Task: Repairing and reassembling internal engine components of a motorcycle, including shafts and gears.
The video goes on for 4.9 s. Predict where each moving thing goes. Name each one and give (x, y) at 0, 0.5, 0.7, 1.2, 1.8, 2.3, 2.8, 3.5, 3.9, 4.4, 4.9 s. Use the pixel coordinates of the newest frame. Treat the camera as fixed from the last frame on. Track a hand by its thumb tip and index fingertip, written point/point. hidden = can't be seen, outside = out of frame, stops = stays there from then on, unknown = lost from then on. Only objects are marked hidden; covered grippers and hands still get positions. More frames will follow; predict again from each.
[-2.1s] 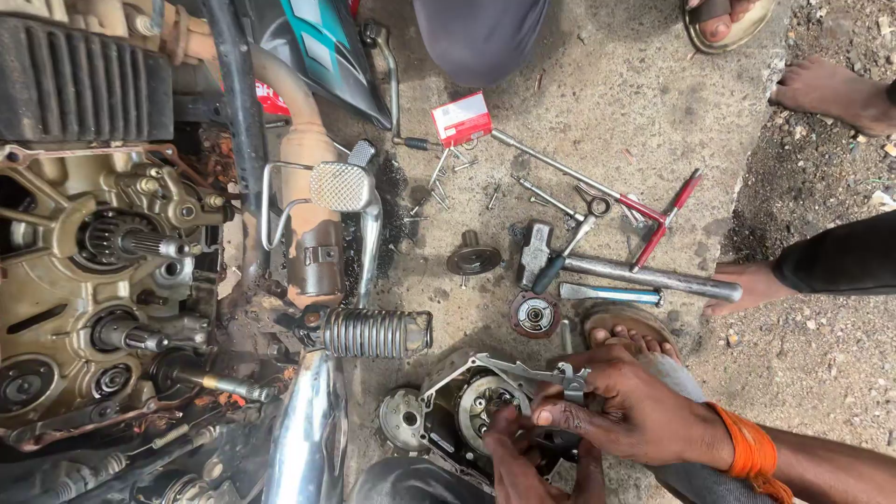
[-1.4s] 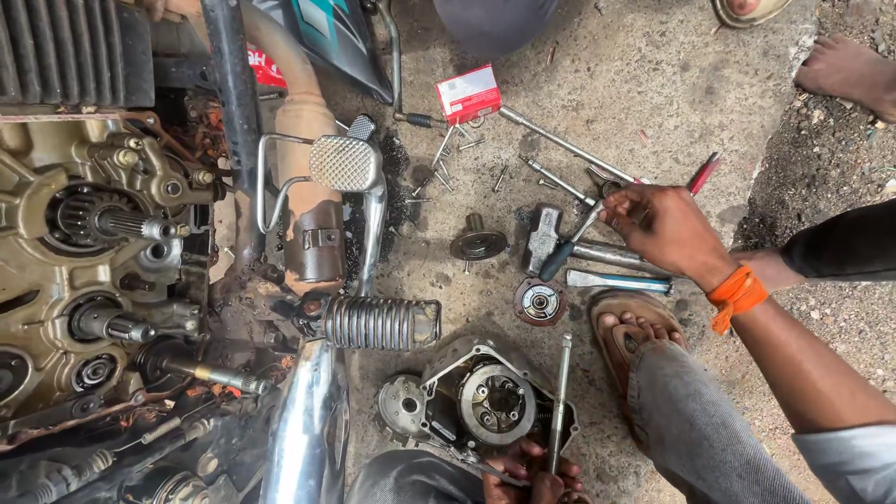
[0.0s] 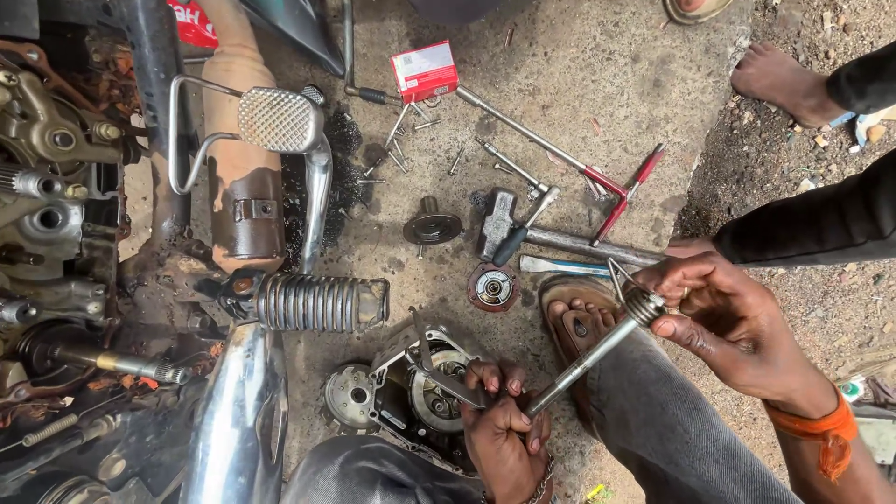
steel gear shift shaft with hinged lever arm: (557, 386) (580, 407) (581, 420) (570, 441) (536, 413) (543, 393) (542, 392) (568, 416) (575, 418) (584, 415) (586, 404)
coiled steel torsion spring: (643, 304) (513, 419) (500, 419) (500, 417) (598, 397) (658, 342) (635, 347) (503, 395) (509, 400) (517, 393) (511, 386)
left hand: (517, 412)/(495, 384) (496, 399)/(516, 337) (501, 406)/(528, 340) (492, 411)/(521, 324) (483, 406)/(488, 342) (482, 395)/(484, 343) (490, 396)/(493, 356) (463, 375)/(527, 331) (472, 385)/(526, 343) (509, 390)/(540, 323) (500, 383)/(520, 308)
right hand: (663, 323)/(660, 295) (567, 448)/(540, 381) (554, 449)/(544, 394) (564, 451)/(546, 405) (649, 429)/(625, 373) (726, 320)/(672, 319) (693, 337)/(647, 324) (580, 457)/(548, 392) (559, 440)/(547, 387) (592, 443)/(597, 410) (567, 454)/(540, 377)

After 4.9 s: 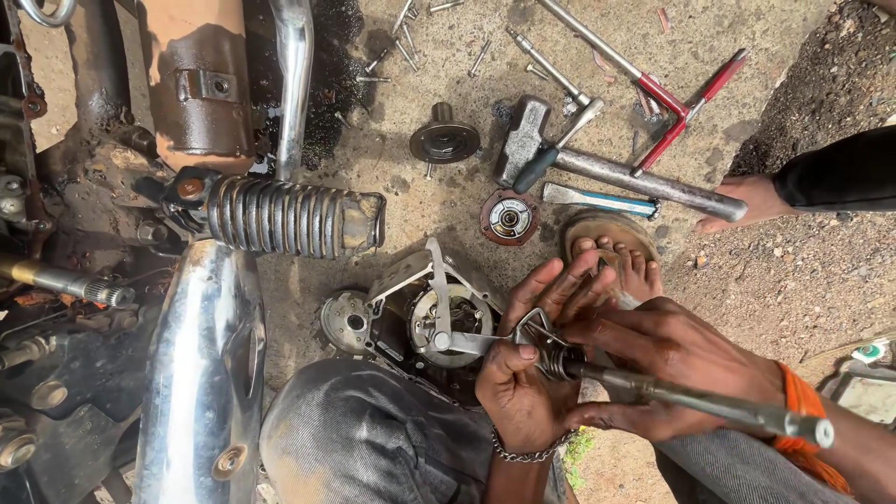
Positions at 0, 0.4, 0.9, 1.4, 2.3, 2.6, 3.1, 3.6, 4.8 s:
steel gear shift shaft with hinged lever arm: (623, 381) (633, 374) (625, 400) (549, 394) (577, 410) (579, 411) (574, 420) (555, 417) (601, 350)
coiled steel torsion spring: (556, 360) (580, 353) (586, 365) (584, 379) (583, 384) (584, 378) (584, 383) (565, 392) (547, 341)
left hand: (526, 347)/(558, 261) (561, 361)/(591, 267) (583, 370)/(594, 306) (553, 364)/(596, 342) (567, 342)/(575, 357) (580, 330)/(605, 354) (561, 322)/(599, 362) (542, 333)/(584, 357) (522, 309)/(539, 303)
right hand: (586, 429)/(564, 341) (589, 389)/(607, 344) (624, 442)/(608, 387) (599, 424)/(571, 349) (636, 406)/(599, 360) (621, 403)/(603, 367) (607, 404)/(604, 351) (608, 399)/(601, 360) (582, 397)/(569, 321)

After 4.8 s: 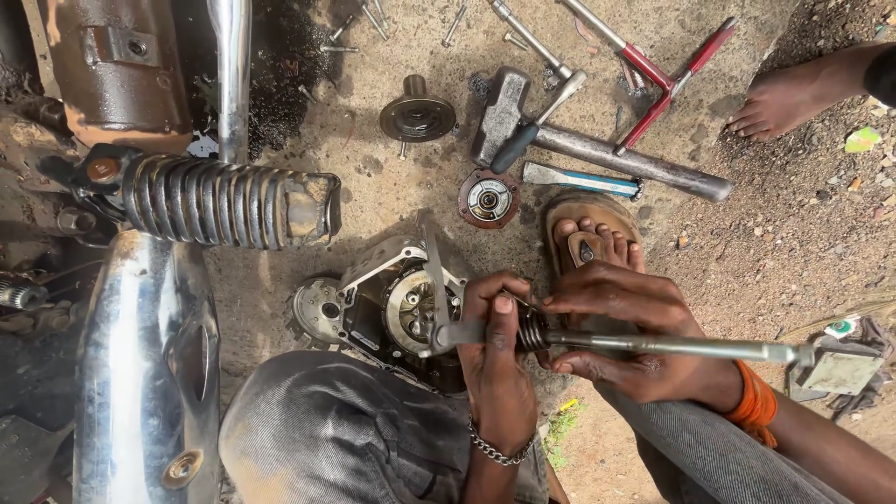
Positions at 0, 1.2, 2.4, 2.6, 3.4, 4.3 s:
steel gear shift shaft with hinged lever arm: (588, 340) (629, 334) (539, 391) (554, 401) (558, 409) (620, 396)
coiled steel torsion spring: (531, 332) (577, 310) (537, 358) (551, 359) hidden (593, 362)
left hand: (503, 299)/(522, 291) (539, 360)/(567, 259) (452, 298)/(508, 271) (496, 295)/(553, 281) (519, 279)/(569, 283) (523, 281)/(607, 282)
right hand: (567, 391)/(554, 310) (572, 342)/(602, 291) (583, 392)/(549, 348) (589, 384)/(557, 370) (572, 382)/(579, 349) (618, 371)/(613, 345)

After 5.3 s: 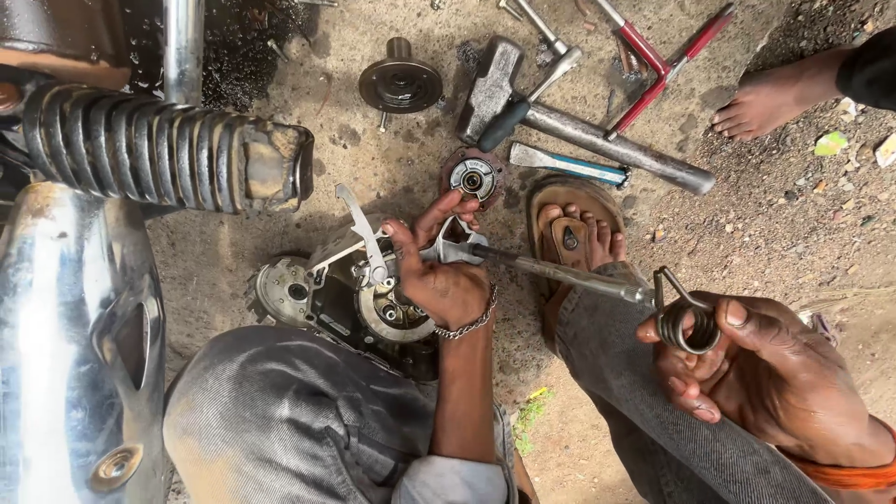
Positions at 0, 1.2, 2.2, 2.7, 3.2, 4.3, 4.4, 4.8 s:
steel gear shift shaft with hinged lever arm: (521, 262) (575, 294) (601, 325) (586, 316) (599, 304) (524, 371) (528, 374) (529, 385)
coiled steel torsion spring: (687, 323) (543, 266) (568, 293) (562, 282) (573, 276) (553, 342) stops
left hand: (379, 232)/(445, 204) (443, 233)/(519, 215) (507, 206)/(583, 207) (480, 207)/(556, 208) (538, 230)/(567, 207) (516, 263)/(558, 289) (522, 277)/(569, 316) (491, 327)/(606, 282)
right hand: (730, 302)/(654, 339) (636, 367)/(659, 303) (586, 272)/(593, 249) (567, 330)/(575, 268) (561, 310)/(592, 280) (566, 385)/(601, 364) (572, 383)/(599, 361) (568, 381)/(611, 310)

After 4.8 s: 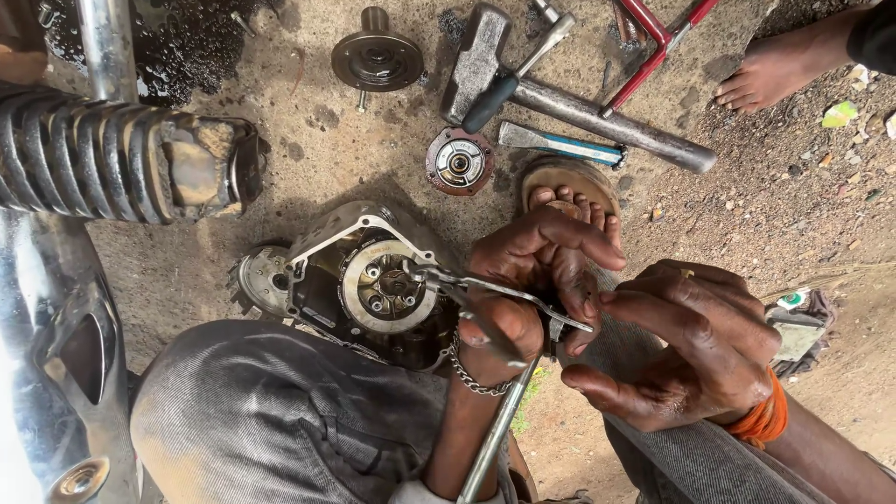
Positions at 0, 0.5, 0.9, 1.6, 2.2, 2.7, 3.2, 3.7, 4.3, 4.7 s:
steel gear shift shaft with hinged lever arm: (521, 381) (544, 374) (557, 362) (531, 357) (530, 365) (537, 328) (559, 379) (568, 337) (597, 258) (593, 183)
coiled steel torsion spring: (547, 336) (563, 307) (569, 293) (559, 302) (566, 302) (538, 285) (545, 295) (550, 302) (546, 261) (582, 221)
left hand: (476, 320)/(606, 266) (494, 318)/(598, 203) (517, 286)/(581, 207) (469, 252)/(591, 207) (487, 250)/(608, 215) (483, 241)/(596, 184) (565, 307)/(623, 181) (550, 242)/(627, 197) (430, 217)/(519, 219) (504, 232)/(532, 237)
right hand: (565, 371)/(612, 296) (561, 330)/(589, 278) (563, 307)/(581, 251) (580, 318)/(587, 278) (591, 295)/(593, 269) (590, 315)/(624, 253) (581, 300)/(621, 268) (579, 305)/(609, 263) (553, 306)/(591, 238) (569, 271)/(622, 208)

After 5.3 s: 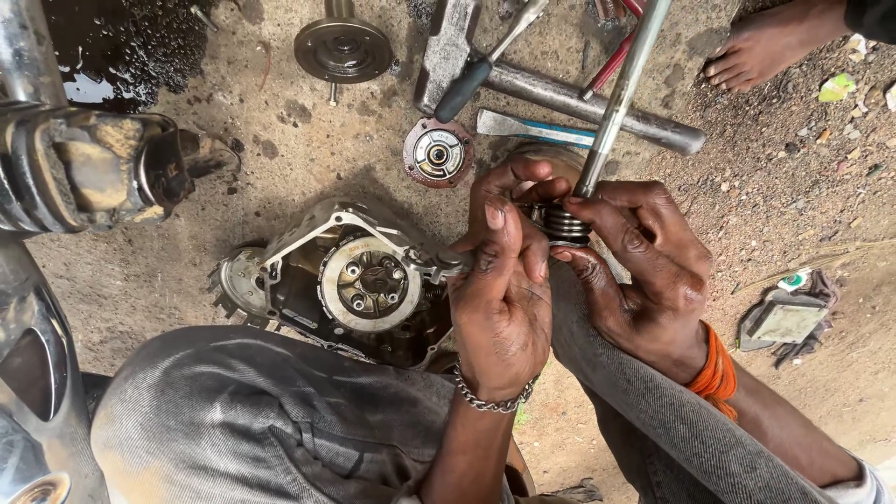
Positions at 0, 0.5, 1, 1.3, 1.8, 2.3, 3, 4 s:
steel gear shift shaft with hinged lever arm: (588, 179) (589, 219) (519, 325) (540, 335) (533, 348) (583, 359) (566, 321) (542, 244)
coiled steel torsion spring: (566, 224) (546, 241) (521, 289) (544, 295) (561, 308) (567, 300) (574, 291) (742, 264)
left hand: (495, 207)/(535, 175) (429, 209)/(495, 142) (430, 198)/(524, 165) (489, 198)/(552, 225) (556, 202)/(574, 249) (577, 225)/(587, 268) (528, 214)/(558, 226) (413, 187)/(465, 230)
right hand: (558, 247)/(571, 199) (563, 257)/(577, 222) (613, 286)/(605, 257) (568, 338)/(561, 278) (599, 327)/(580, 291) (617, 319)/(601, 292) (587, 334)/(616, 267) (763, 293)/(726, 236)

